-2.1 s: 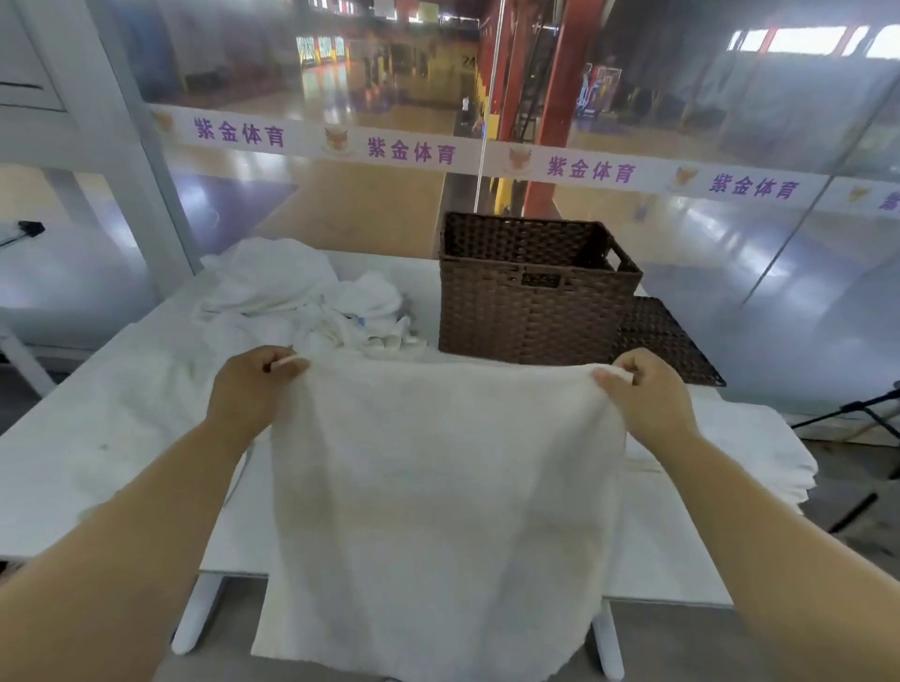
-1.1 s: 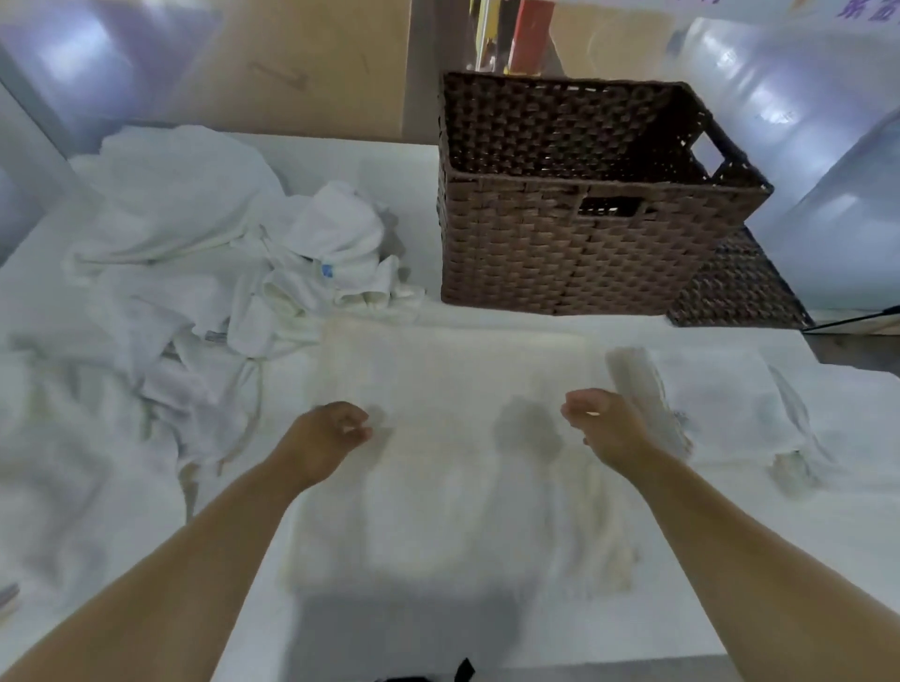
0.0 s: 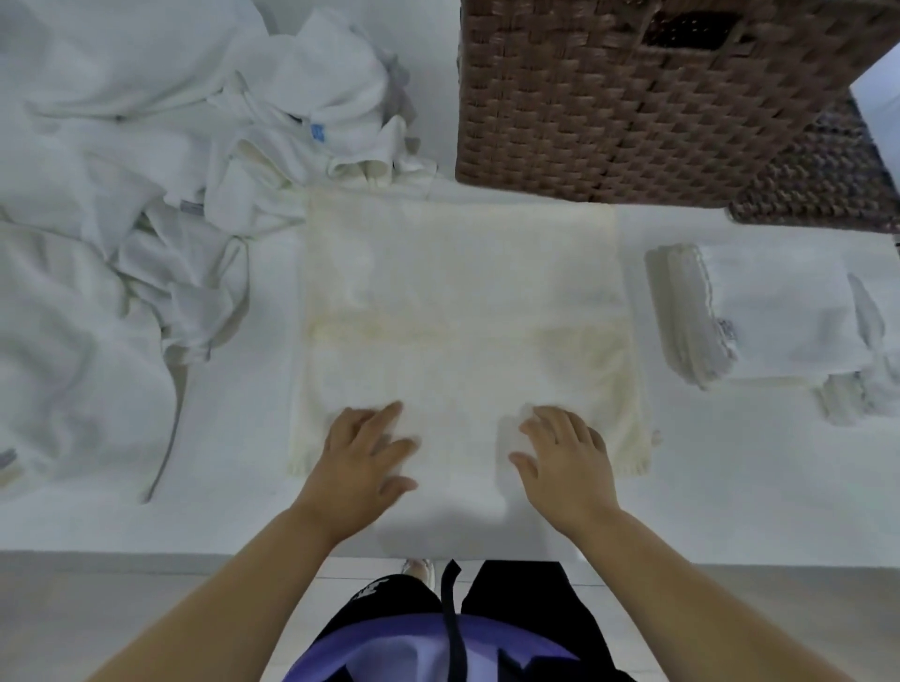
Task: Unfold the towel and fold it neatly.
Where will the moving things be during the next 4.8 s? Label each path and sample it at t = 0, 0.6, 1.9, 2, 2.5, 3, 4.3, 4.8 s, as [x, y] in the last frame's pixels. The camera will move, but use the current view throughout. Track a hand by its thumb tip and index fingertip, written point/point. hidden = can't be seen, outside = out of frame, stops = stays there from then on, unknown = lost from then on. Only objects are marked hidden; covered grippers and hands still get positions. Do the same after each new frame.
cream towel with yellowish band: [467, 335] [463, 337] [478, 329] [477, 330] [476, 329] [475, 327] [506, 202] [491, 522]
left hand: [414, 478]/[411, 443] [420, 453]/[393, 446] [366, 484]/[394, 461] [387, 494]/[397, 462] [408, 438]/[401, 442] [404, 502]/[394, 458] outside outside
right hand: [518, 478]/[530, 448] [520, 441]/[521, 434] [610, 436]/[605, 446] [614, 452]/[602, 457] [550, 475]/[587, 444] [589, 407]/[589, 406] outside unknown

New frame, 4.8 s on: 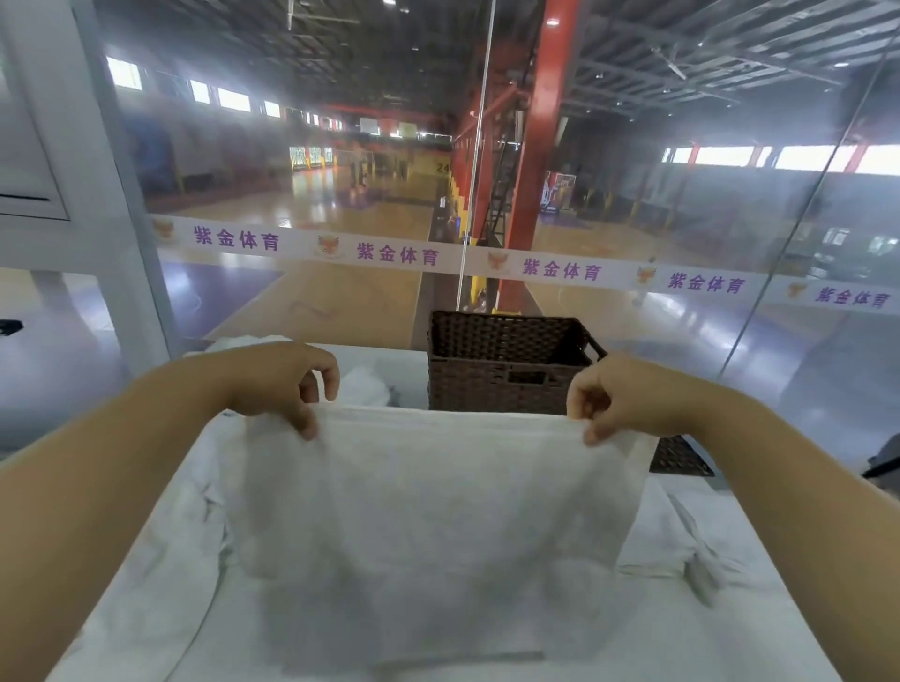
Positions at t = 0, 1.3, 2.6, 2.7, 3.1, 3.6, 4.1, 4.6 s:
cream towel with yellowish band: [439, 527] [444, 656] [422, 607] [426, 612] [445, 603] [454, 581] [459, 587] [464, 547]
left hand: [315, 437]/[330, 404] [335, 660]/[340, 667] [362, 546]/[356, 554] [375, 552]/[366, 547] [416, 559]/[411, 544] [429, 567]/[402, 567] [431, 556]/[413, 568] [437, 504]/[438, 495]
right hand: [581, 444]/[573, 425] [580, 646]/[584, 665] [514, 531]/[519, 536] [513, 537]/[519, 533] [488, 609]/[493, 580] [495, 542]/[491, 506] [493, 585]/[505, 598] [504, 528]/[525, 507]

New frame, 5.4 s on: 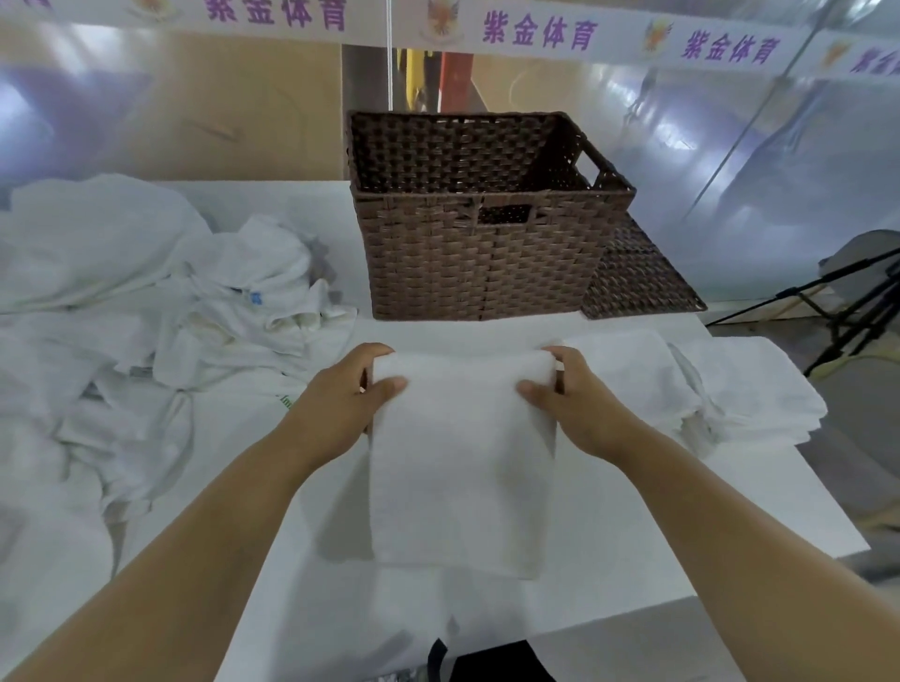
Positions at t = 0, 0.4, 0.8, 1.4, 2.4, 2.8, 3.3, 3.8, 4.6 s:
cream towel with yellowish band: [461, 461] [454, 517] [453, 516] [482, 489] [689, 357] [752, 379] [722, 374] stops
white towel with gray label: [49, 548] [49, 548] [49, 548] [49, 548] [49, 548] [49, 548] [49, 548] [49, 548] outside
left hand: [404, 371]/[402, 356] [411, 480]/[392, 448] [416, 516]/[399, 467] [458, 490]/[438, 444] [674, 350]/[678, 313] [722, 371]/[713, 349] [652, 354]/[637, 343] [371, 474]/[360, 468] [88, 603]/[107, 578]
right hand: [515, 380]/[534, 354] [496, 485]/[515, 441] [499, 531]/[511, 463] [532, 492]/[539, 440] [749, 358]/[748, 322] [814, 376]/[801, 349] [715, 340]/[706, 318] [446, 427]/[430, 397] [208, 532]/[223, 507]

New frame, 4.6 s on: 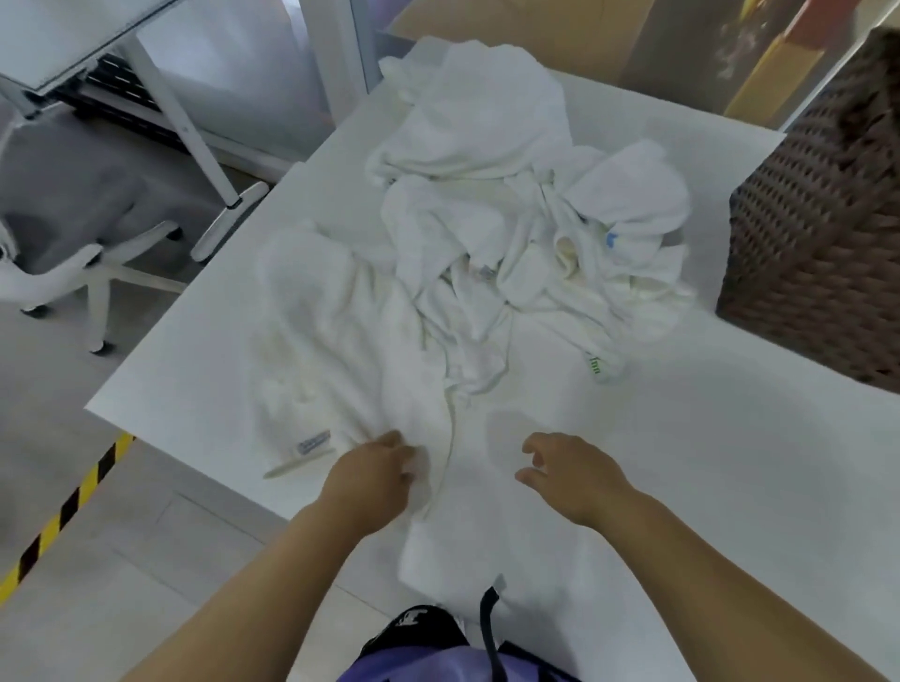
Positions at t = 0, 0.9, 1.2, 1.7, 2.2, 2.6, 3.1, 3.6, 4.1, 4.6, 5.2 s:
white towel with gray label: [352, 366] [365, 347] [507, 298] [671, 481] [671, 481] [601, 436] [589, 422] [623, 387] [595, 394] [605, 415] [872, 548]
left hand: [410, 462]/[418, 444] [282, 405]/[284, 386] [310, 316]/[327, 279] [593, 490]/[601, 487] [532, 400]/[529, 382] [520, 320]/[497, 270] [532, 303]/[529, 296] [531, 277]/[527, 281] [534, 293]/[525, 289] [544, 312]/[522, 324] [688, 200]/[664, 216]
right hand: [514, 465]/[520, 442] [499, 320]/[493, 310] [815, 207]/[775, 222] outside [695, 556]/[702, 559] [628, 496]/[645, 521] [650, 477]/[642, 483] outside [645, 462]/[665, 491] [661, 475]/[671, 491] outside

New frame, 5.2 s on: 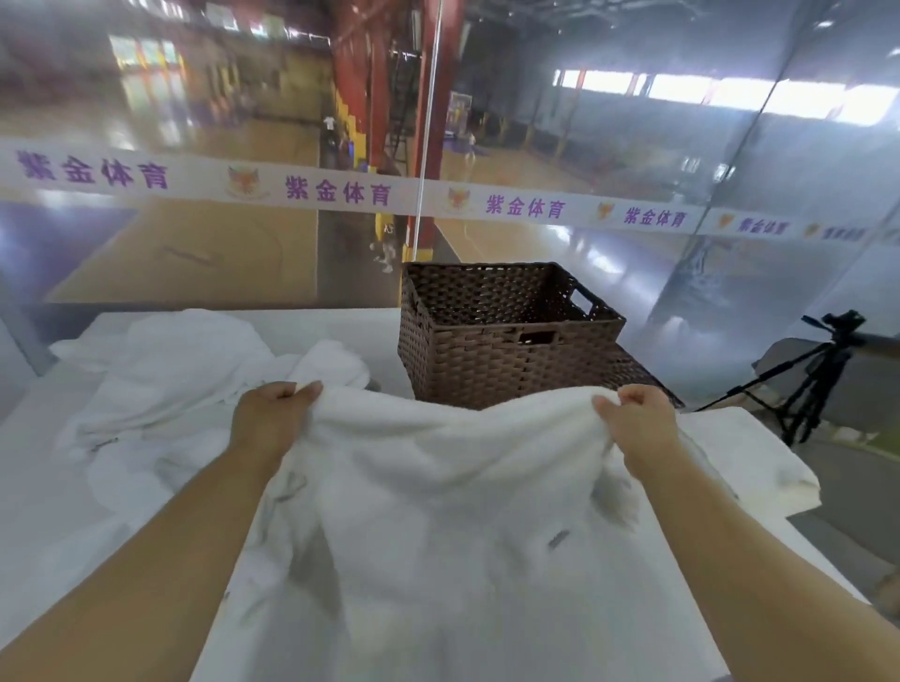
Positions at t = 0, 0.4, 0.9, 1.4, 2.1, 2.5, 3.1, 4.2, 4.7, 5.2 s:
white towel with gray label: [457, 499] [550, 469] [580, 539] [606, 517] outside outside [465, 558] [502, 542] stops
left hand: [322, 380]/[313, 392] [336, 314]/[322, 337] [340, 355]/[333, 326] [350, 386]/[333, 376] [291, 519]/[268, 545] [322, 577]/[310, 596] [350, 463]/[336, 444] [460, 633]/[446, 579] outside/[490, 673] [468, 648]/[468, 646]
right hand: [596, 393]/[613, 392] [690, 383]/[683, 351] [713, 388]/[704, 364] [749, 369]/[755, 363] [735, 446]/[748, 460] [642, 512]/[664, 518] [546, 449]/[562, 425] [576, 568]/[563, 526] [585, 649]/[571, 613] [595, 677]/[589, 631]

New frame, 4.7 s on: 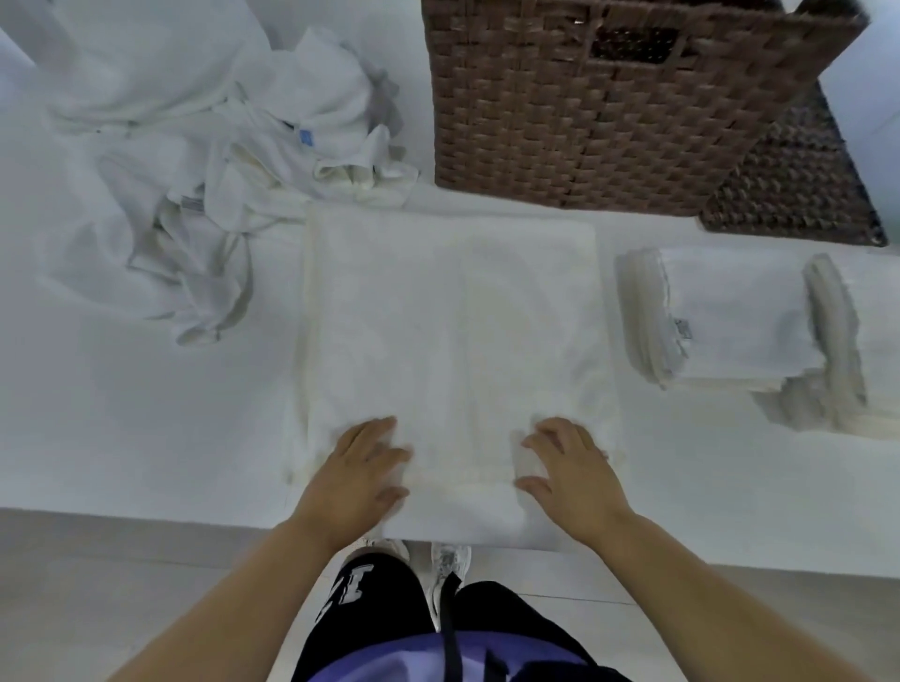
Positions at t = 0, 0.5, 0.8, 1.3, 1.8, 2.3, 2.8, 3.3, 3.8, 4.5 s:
white towel with gray label: [457, 349] [454, 351] [446, 337] [430, 348] [436, 351] [433, 352] [429, 350] [429, 327] [472, 113] [470, 250]
left hand: [401, 502]/[405, 462] [376, 437]/[387, 434] [344, 387]/[353, 385] [280, 433]/[305, 444] [321, 496]/[329, 464] [330, 457]/[324, 441] [353, 468]/[333, 448] [304, 368]/[299, 359] outside [76, 54]/outside
right hand: [516, 480]/[523, 443] [518, 505]/[535, 466] [590, 449]/[550, 415] [560, 460]/[548, 473] [526, 542]/[528, 491] [521, 507]/[535, 484] [538, 491]/[547, 487] [586, 372]/[602, 379] outside outside

